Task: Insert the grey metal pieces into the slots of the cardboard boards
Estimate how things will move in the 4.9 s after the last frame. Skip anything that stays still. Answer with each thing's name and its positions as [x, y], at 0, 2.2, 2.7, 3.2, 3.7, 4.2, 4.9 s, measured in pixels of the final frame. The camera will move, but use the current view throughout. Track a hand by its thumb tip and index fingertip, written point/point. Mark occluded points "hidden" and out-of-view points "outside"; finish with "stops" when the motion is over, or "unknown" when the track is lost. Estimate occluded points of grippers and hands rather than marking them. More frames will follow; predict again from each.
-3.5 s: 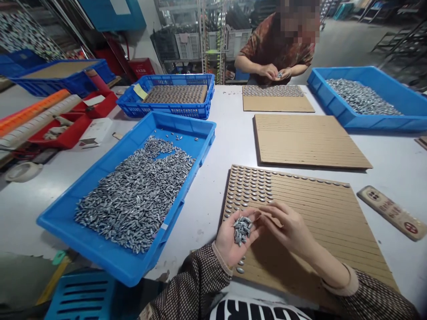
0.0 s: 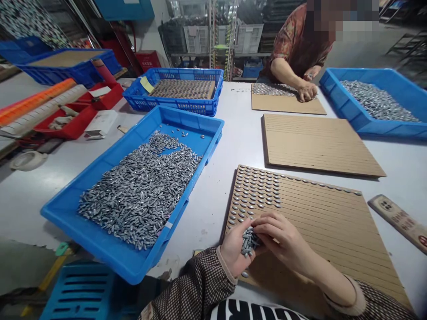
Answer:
handful of grey metal pieces: [249, 241] hidden hidden [234, 228] [244, 233] [248, 234] [250, 243]

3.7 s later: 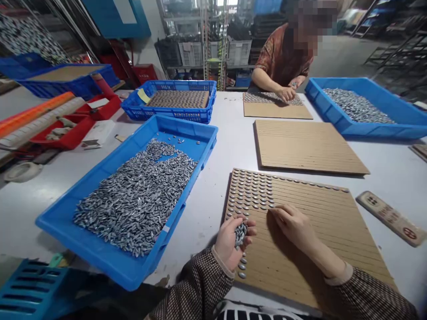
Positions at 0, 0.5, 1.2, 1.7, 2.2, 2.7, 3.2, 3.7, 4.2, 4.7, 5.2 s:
handful of grey metal pieces: [240, 234] [244, 235] [245, 242] [245, 243] [233, 230] [237, 233] [241, 236] [244, 244] [232, 227] [243, 235] [243, 239]
left hand: [243, 219]/[243, 218] [242, 215]/[253, 217] [250, 220]/[256, 220] [255, 226]/[251, 230] [233, 213]/[238, 211] [239, 215]/[246, 215] [245, 217]/[251, 216] [253, 223]/[251, 225] [235, 213]/[238, 211] [243, 216]/[252, 216] [248, 221]/[254, 218]
right hand: [277, 214]/[270, 212] [277, 213]/[271, 213] [256, 230]/[254, 233] [264, 235]/[256, 234] [261, 217]/[254, 215] [260, 218]/[253, 214] [257, 225]/[249, 226] [265, 232]/[259, 233] [270, 219]/[261, 216] [268, 221]/[261, 214] [263, 229]/[260, 227]

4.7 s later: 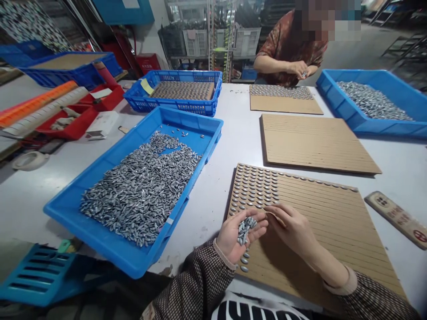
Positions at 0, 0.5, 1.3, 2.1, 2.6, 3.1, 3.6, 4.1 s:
handful of grey metal pieces: [246, 229] [246, 233] [244, 229] [245, 235] [246, 241] [232, 222] [234, 223] [242, 236]
grey metal piece: hidden [261, 219] [272, 210] [275, 207] hidden hidden hidden hidden
left hand: [247, 211]/[256, 211] [252, 216]/[258, 213] [246, 211]/[250, 214] [257, 222]/[252, 218] [262, 223]/[256, 225] [233, 210]/[237, 205] [235, 210]/[240, 204] [250, 214]/[253, 217]
right hand: [272, 216]/[264, 210] [267, 225]/[264, 223] [280, 215]/[273, 212] [280, 215]/[272, 211] [267, 229]/[259, 223] [268, 218]/[260, 216] [264, 219]/[256, 215] [264, 220]/[259, 218]

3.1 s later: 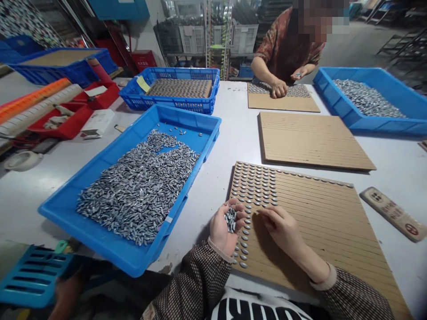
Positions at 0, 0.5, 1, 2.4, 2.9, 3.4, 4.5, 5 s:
handful of grey metal pieces: [231, 220] [233, 221] [241, 233] [236, 224] [242, 229] [227, 214] [238, 226] [243, 232]
left hand: [232, 208]/[236, 203] [234, 207]/[239, 202] [249, 211]/[252, 214] [244, 208]/[246, 203] [259, 220]/[252, 220] [230, 203]/[234, 198] [242, 205]/[249, 207] [257, 217]/[254, 221]
right hand: [267, 216]/[259, 213] [263, 216]/[255, 212] [263, 217]/[258, 215] [271, 216]/[263, 214] [265, 223]/[253, 219] [280, 221]/[275, 218] [278, 215]/[274, 217] [265, 223]/[253, 216]

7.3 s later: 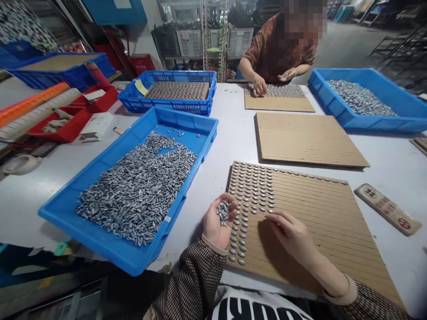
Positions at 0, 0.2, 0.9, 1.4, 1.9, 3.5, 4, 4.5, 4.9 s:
handful of grey metal pieces: [223, 212] [231, 216] [238, 223] [239, 224] [241, 225] hidden hidden [213, 242] [221, 248]
left hand: [226, 202]/[229, 198] [232, 204]/[234, 200] [251, 212]/[246, 217] [251, 211]/[248, 218] [241, 208]/[244, 212] [262, 228]/[261, 229] [182, 232]/[182, 214] [217, 228]/[217, 223] [226, 228]/[228, 225]
right hand: [273, 222]/[266, 220] [268, 220]/[260, 216] [264, 223]/[258, 218] [257, 229]/[251, 219] [281, 224]/[277, 220] unknown

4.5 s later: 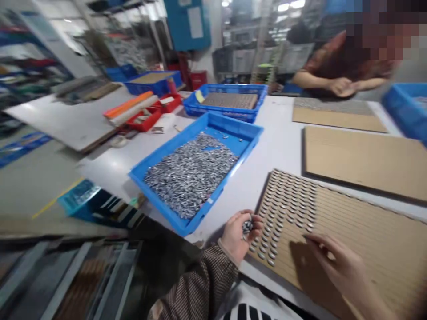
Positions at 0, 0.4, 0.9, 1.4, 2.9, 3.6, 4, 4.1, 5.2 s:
handful of grey metal pieces: [247, 228] [255, 235] [258, 230] [273, 236] [283, 248] [280, 249] [274, 249] [275, 250] [278, 253]
left hand: [253, 217]/[253, 213] [263, 218]/[264, 219] [273, 224]/[268, 222] [291, 233]/[284, 232] [285, 227]/[296, 232] [285, 231]/[285, 232] [287, 233]/[285, 234] [289, 239]/[287, 236] [300, 251]/[291, 246]
right hand: [314, 249]/[308, 243] [297, 230]/[290, 228] [295, 228]/[289, 229] [298, 241]/[290, 233] [297, 242]/[283, 235] [328, 255]/[325, 250] [320, 240]/[307, 234] [321, 241]/[307, 234] [319, 245]/[309, 237]

